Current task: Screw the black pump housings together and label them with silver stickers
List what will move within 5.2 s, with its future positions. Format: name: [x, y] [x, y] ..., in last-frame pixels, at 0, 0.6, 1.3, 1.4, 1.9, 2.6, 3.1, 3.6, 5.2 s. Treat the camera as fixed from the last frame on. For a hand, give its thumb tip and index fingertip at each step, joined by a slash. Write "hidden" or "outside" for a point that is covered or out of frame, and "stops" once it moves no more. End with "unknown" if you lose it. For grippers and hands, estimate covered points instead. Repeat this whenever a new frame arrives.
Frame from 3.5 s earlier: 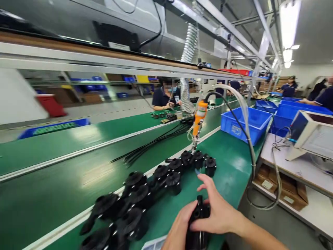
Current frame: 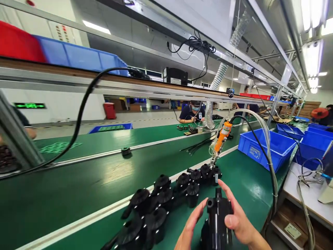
black pump housing: [220, 221] [199, 223] [200, 224] [200, 224] [206, 218] [230, 215] stops
silver sticker: [216, 178] [206, 219] [203, 229] [203, 229] hidden hidden hidden hidden hidden
left hand: [216, 240]/[202, 203] [199, 229]/[190, 206] [199, 230]/[192, 207] [199, 231]/[192, 208] [204, 242]/[202, 229] outside outside outside unknown
right hand: [229, 220]/[219, 183] [208, 210]/[214, 223] [202, 217]/[208, 226] [201, 218]/[207, 227] [203, 239]/[209, 200] [246, 225]/[243, 204] outside outside [204, 225]/[208, 208]

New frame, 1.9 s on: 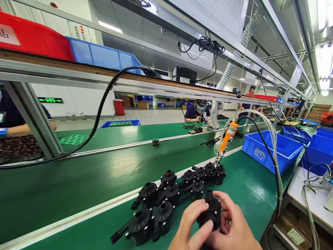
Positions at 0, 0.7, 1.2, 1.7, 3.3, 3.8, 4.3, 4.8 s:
black pump housing: [211, 212] [234, 211] stops
black pump housing: [220, 174] [220, 174] [220, 174] [220, 174] [220, 174] [220, 174] [223, 182] [222, 189]
left hand: [209, 234]/[209, 221] outside/[182, 241] outside [182, 249]/outside unknown
right hand: [208, 231]/[213, 195] [249, 222]/[246, 202] [203, 247]/[200, 249] [205, 241]/[201, 249] [208, 219]/[214, 202] [213, 181]/[229, 156] [222, 194]/[233, 163] [229, 184]/[239, 162]

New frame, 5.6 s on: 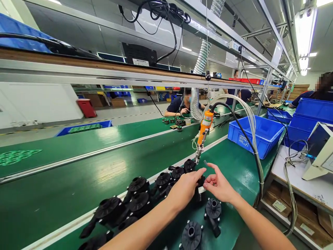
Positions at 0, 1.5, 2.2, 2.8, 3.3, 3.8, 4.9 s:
black pump housing: [200, 189] [200, 189] [200, 189] [200, 188] [204, 184] [200, 199] [200, 199]
silver sticker: [201, 190] [200, 191] [199, 191] [200, 191] [204, 187] [208, 183] [205, 190]
left hand: [195, 185]/[207, 170] [194, 184]/[206, 171] [194, 184]/[206, 171] [196, 184]/[207, 171] [199, 189]/[210, 179] [201, 192]/[204, 193] [202, 191]/[205, 192]
right hand: [204, 186]/[206, 166] [204, 187]/[207, 170] [202, 187]/[206, 168] [202, 189]/[205, 168] [201, 196]/[206, 166] [222, 193]/[223, 172] [220, 197]/[220, 175]

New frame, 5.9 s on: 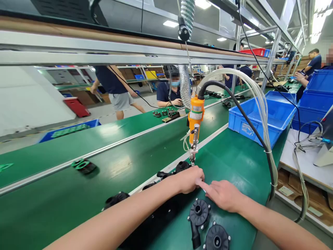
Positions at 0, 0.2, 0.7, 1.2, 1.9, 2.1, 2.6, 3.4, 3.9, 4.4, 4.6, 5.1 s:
black pump housing: [183, 167] [183, 167] [183, 167] [183, 167] [183, 167] [182, 175] [189, 200] [193, 204] [192, 206] [219, 176] [218, 184] [217, 195]
black pump housing: hidden hidden hidden hidden [152, 233] [152, 233] [152, 233] [152, 233] [152, 233] [152, 233] [161, 218] [156, 235]
silver sticker: [213, 184] [215, 181] [221, 174] [215, 194] [207, 181] [207, 182] [198, 200] [197, 208] [196, 207] hidden hidden hidden
silver sticker: hidden hidden hidden hidden [224, 160] [221, 160] [206, 164] [204, 167] [211, 162] [222, 155] [221, 164] [208, 187]
left hand: [194, 186]/[199, 191] [195, 187]/[201, 190] [209, 168]/[208, 173] [217, 200]/[210, 174] [179, 169]/[181, 159] [185, 168]/[189, 158] [185, 176]/[187, 161] [191, 184]/[190, 167] [191, 184]/[189, 168] [182, 192]/[187, 176] [164, 207]/[173, 204] [166, 184]/[171, 191]
right hand: [209, 194]/[197, 183] [209, 195]/[196, 187] [221, 184]/[218, 179] [227, 214]/[223, 222] [212, 186]/[224, 164] [213, 184]/[223, 163] [205, 192]/[208, 168] [201, 200]/[208, 171] [204, 201]/[212, 169] [211, 193]/[221, 161] [217, 198]/[221, 165] [221, 191]/[221, 192]

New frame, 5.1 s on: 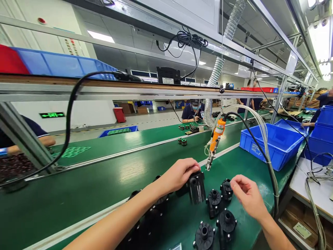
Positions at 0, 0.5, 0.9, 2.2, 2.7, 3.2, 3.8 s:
black pump housing: [196, 187] [202, 197] [202, 198] [181, 214] stops
sheet of silver stickers: [177, 247] [177, 247] [177, 247] outside outside outside outside
silver sticker: [221, 183] [204, 203] [203, 202] hidden [180, 219] stops
left hand: [198, 168]/[199, 175] [204, 172]/[203, 182] [204, 172]/[203, 182] outside/[171, 249] outside outside outside
right hand: [231, 182]/[231, 187] [203, 194]/[210, 202] [204, 196]/[207, 204] outside outside outside outside

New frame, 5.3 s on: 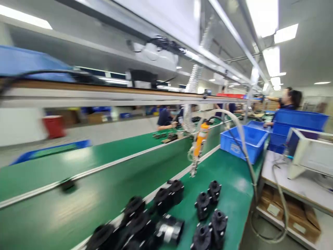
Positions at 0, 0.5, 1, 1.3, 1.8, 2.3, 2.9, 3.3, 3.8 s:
black pump housing: [176, 191] [181, 182] [184, 176] [195, 191] [194, 212] [195, 211] [194, 212] [193, 199] [194, 195]
silver sticker: hidden hidden [221, 206] [211, 199] [199, 210] [196, 215] [194, 218] [196, 206] hidden

